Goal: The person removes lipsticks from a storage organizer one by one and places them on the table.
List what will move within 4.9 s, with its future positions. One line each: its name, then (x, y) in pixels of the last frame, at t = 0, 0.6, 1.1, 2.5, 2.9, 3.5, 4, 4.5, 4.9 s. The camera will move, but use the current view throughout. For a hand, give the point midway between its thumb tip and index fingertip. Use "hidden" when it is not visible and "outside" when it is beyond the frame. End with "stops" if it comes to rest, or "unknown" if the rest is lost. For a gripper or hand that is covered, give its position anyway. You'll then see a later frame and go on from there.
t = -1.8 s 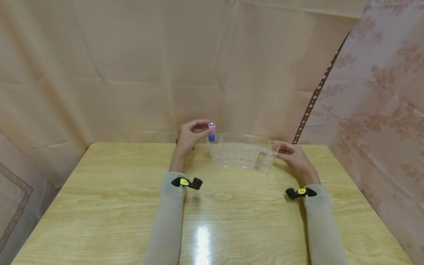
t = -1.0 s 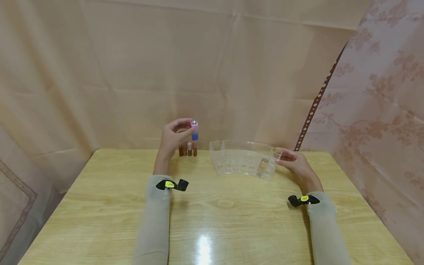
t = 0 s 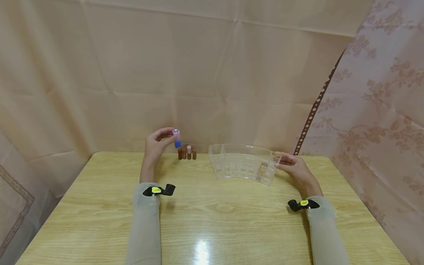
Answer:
pink and blue gradient lipstick: (177, 138) (175, 142) (173, 145) (173, 149) stops
left hand: (176, 133) (174, 137) (173, 140) (173, 143) stops

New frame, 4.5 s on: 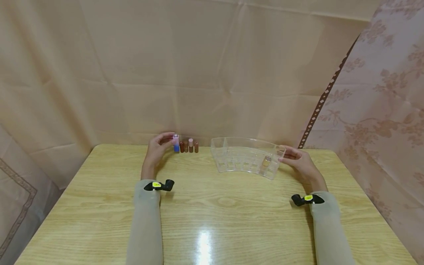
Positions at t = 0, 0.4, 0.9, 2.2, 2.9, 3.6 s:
left hand: (176, 138) (176, 138) (177, 138) (176, 141) (171, 137) (172, 117)

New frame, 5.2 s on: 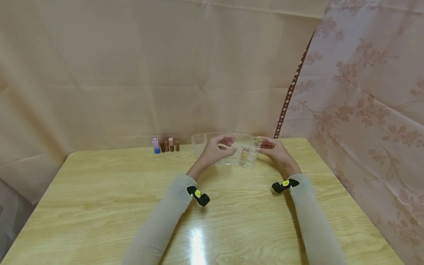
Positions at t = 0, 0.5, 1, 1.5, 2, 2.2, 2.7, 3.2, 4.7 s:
clear and gold lipstick: (244, 155) (244, 155) (244, 155) (243, 155) (243, 153) (243, 153) (244, 151) (243, 151) (241, 147)
left hand: (236, 144) (242, 151) (245, 152) (246, 153) (246, 153) (246, 153) (246, 153) (246, 152) (243, 147)

